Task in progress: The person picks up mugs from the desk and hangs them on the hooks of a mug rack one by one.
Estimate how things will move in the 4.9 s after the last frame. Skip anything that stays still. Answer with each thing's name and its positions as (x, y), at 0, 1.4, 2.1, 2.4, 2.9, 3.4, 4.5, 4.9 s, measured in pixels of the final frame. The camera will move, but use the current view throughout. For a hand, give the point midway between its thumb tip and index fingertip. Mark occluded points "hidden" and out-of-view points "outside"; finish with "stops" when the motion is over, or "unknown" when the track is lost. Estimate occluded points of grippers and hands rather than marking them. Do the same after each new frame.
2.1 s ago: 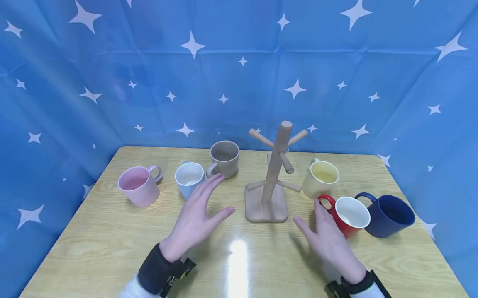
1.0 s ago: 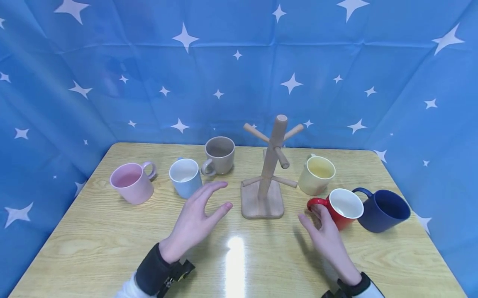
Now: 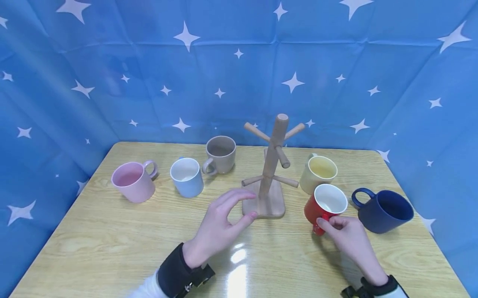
red mug with white interior: (326, 206) (328, 197) (337, 198) (333, 200) (315, 204) (296, 200) (257, 194) (252, 197)
left hand: (254, 204) (251, 200) (259, 192) (263, 195) (267, 196) (274, 193) (260, 183) (254, 184)
right hand: (318, 226) (346, 202) (354, 186) (353, 186) (334, 188) (314, 182) (276, 177) (271, 182)

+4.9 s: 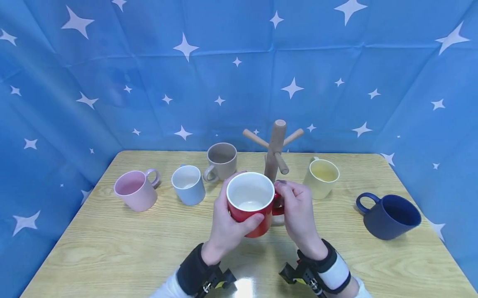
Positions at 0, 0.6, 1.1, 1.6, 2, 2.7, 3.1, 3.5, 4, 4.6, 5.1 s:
red mug with white interior: (251, 203) (250, 203) (245, 201) (241, 199) (237, 196) (234, 195) (229, 196) (223, 199) stops
left hand: (254, 190) (253, 190) (249, 187) (246, 184) (241, 181) (237, 181) (229, 181) (221, 184) stops
right hand: (271, 187) (270, 192) (286, 177) (299, 147) (285, 136) (271, 128) stops

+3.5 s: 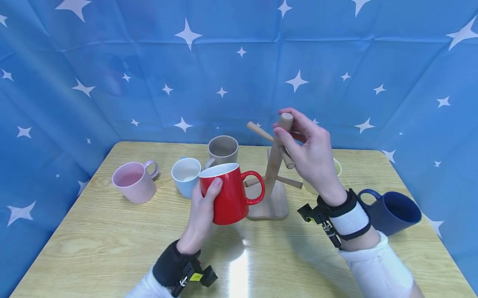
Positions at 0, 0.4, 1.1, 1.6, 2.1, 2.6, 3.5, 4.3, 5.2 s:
red mug with white interior: (225, 194) (228, 194) (226, 193) (227, 193) (229, 192) (232, 194) (243, 196) (249, 196) (250, 195)
left hand: (223, 179) (224, 179) (224, 178) (225, 178) (226, 177) (227, 178) (235, 179) (238, 180) (240, 179)

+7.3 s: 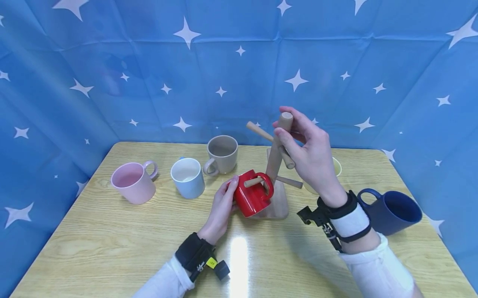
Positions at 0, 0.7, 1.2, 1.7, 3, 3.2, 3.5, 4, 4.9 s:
left hand: (237, 178) (225, 169) (225, 167) (222, 164) (225, 170) (224, 171) (220, 169) (213, 167) (192, 161)
right hand: (276, 120) (291, 125) (304, 145) (305, 161) (309, 166) (305, 168) stops

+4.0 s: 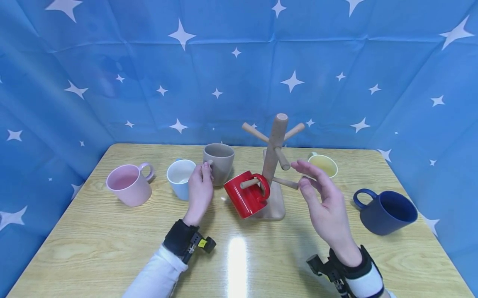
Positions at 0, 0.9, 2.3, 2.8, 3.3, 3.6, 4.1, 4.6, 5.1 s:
gray mug: (219, 163) (214, 160) (232, 174) (249, 187) (260, 193) (267, 196) (268, 196) (274, 198) (287, 201)
left hand: (209, 169) (188, 163) (193, 177) (206, 186) (219, 192) (225, 196) (229, 196) (235, 198) (252, 200)
right hand: (298, 170) (298, 171) (261, 182) (258, 189) (256, 194) (258, 196) (261, 195) (267, 194) (279, 196)

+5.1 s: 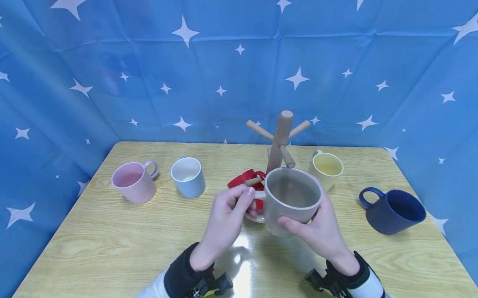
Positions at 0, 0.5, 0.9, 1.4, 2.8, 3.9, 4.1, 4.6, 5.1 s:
gray mug: (292, 200) (303, 200) (312, 203) (324, 198) (325, 193) (319, 195) (318, 196) (311, 198) (308, 198)
left hand: (257, 198) (256, 187) (246, 165) (252, 144) (289, 117) stops
right hand: (284, 195) (296, 193) (305, 196) (318, 190) (324, 181) (320, 180) (319, 180) (312, 183) (311, 181)

